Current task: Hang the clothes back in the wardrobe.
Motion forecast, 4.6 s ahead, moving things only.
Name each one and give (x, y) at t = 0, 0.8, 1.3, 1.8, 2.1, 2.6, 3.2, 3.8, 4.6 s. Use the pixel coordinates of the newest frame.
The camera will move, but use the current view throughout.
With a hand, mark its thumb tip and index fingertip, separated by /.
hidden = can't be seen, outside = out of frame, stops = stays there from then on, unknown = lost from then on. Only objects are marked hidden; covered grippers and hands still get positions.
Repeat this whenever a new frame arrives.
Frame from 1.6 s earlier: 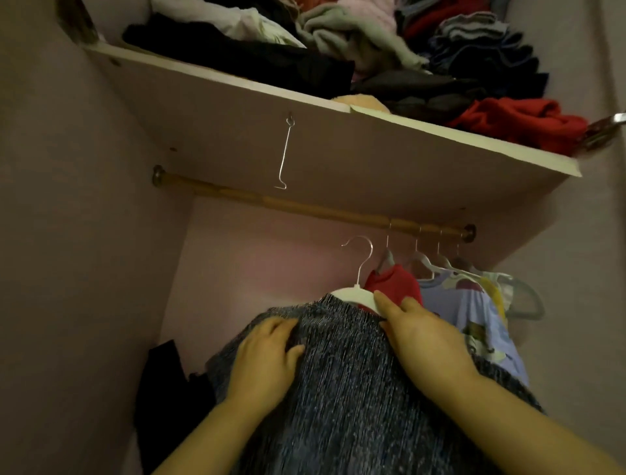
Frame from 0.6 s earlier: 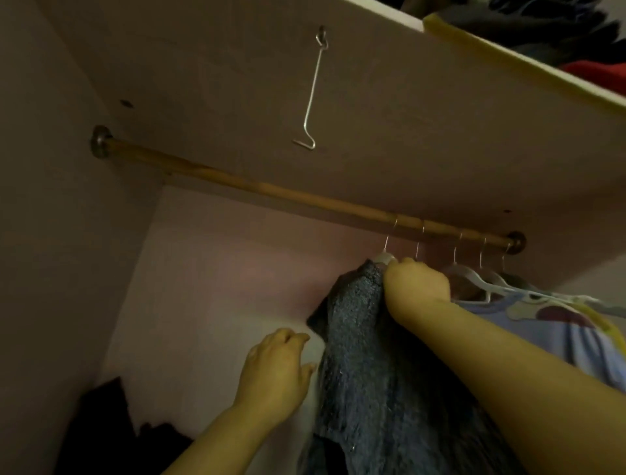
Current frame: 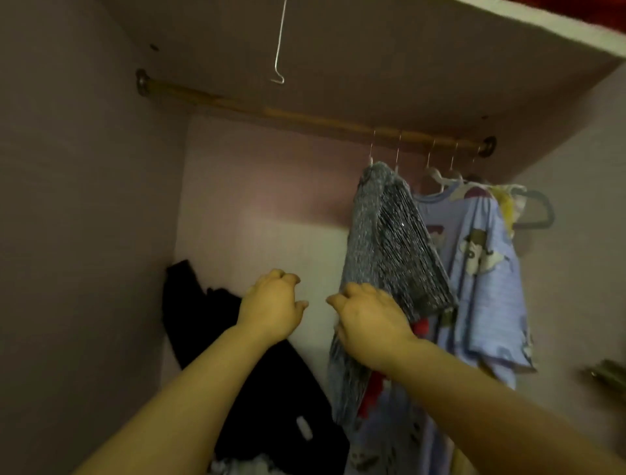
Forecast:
left hand: (307, 296)/(297, 270) outside unknown

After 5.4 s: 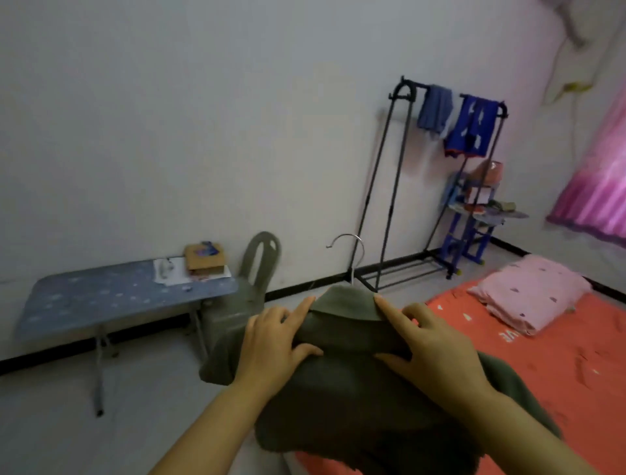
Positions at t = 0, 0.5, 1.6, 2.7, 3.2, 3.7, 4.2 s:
olive green shirt on hanger: (357, 392) (23, 340) outside hidden hidden hidden hidden
left hand: (323, 340)/(308, 284) outside unknown
right hand: (372, 359)/(375, 288) (21, 282)/outside unknown

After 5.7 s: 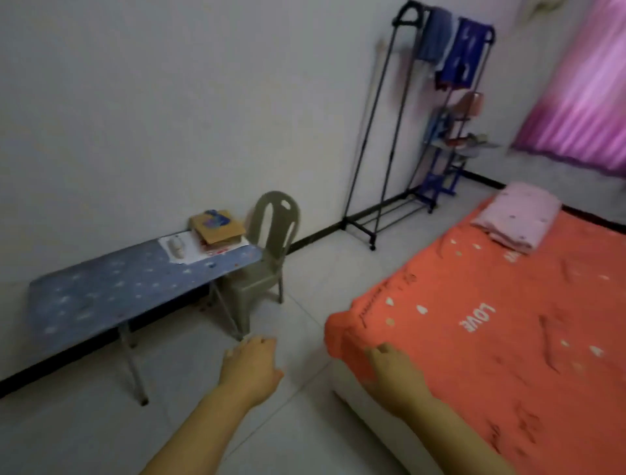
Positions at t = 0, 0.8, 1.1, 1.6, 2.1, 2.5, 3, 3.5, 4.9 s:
left hand: (286, 361)/(275, 335) outside outside outside outside outside outside outside unknown
right hand: (359, 374)/(360, 348) outside outside outside outside outside outside outside unknown

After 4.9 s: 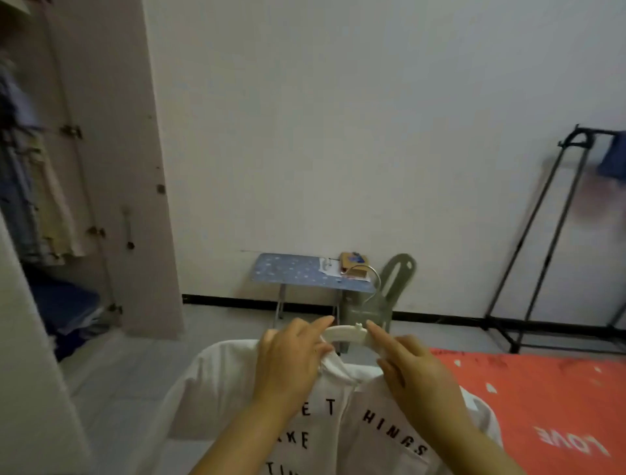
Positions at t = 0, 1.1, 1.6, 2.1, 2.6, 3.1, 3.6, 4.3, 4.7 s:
white lettered shirt on hanger: (347, 431) (155, 234) (82, 200) outside outside outside outside hidden hidden
left hand: (329, 334)/(333, 303) (124, 177)/(116, 163) (51, 145)/(38, 133) outside outside outside outside outside (82, 213)/(76, 208)
right hand: (379, 374)/(367, 324) (159, 184)/(146, 168) (88, 157)/(73, 141) outside outside outside outside outside (54, 209)/(35, 197)

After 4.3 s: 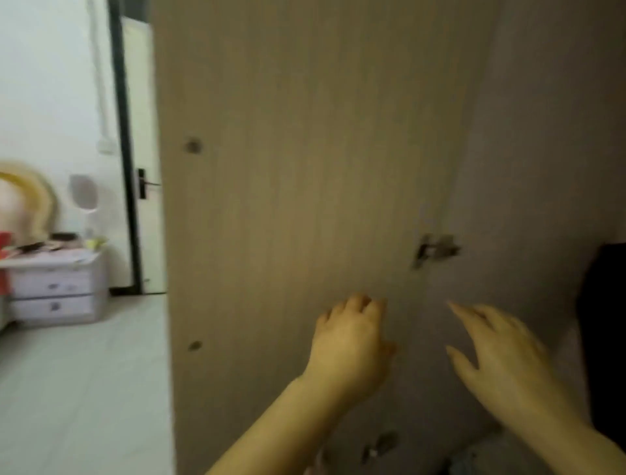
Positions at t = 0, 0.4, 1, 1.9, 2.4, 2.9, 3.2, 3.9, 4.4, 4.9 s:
left hand: (397, 334)/(386, 286) outside outside outside outside outside outside outside outside outside
right hand: (454, 369)/(454, 315) (102, 460)/(108, 380) outside outside outside outside outside outside outside outside

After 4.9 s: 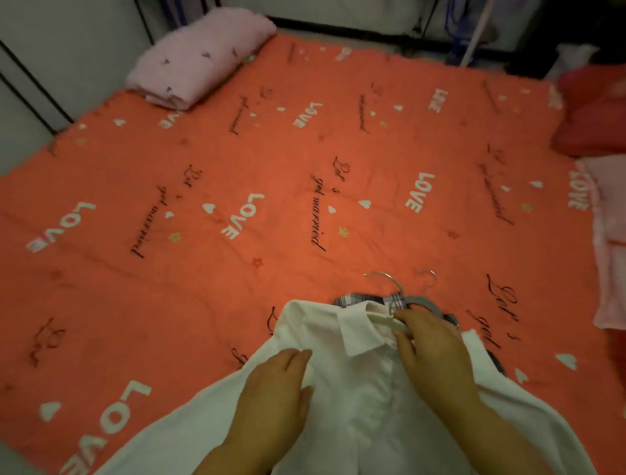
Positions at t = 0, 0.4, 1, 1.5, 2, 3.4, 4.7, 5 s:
plain white shirt on hanger: (357, 411) outside hidden hidden hidden hidden hidden hidden
right hand: (400, 335)/(395, 321) outside unknown

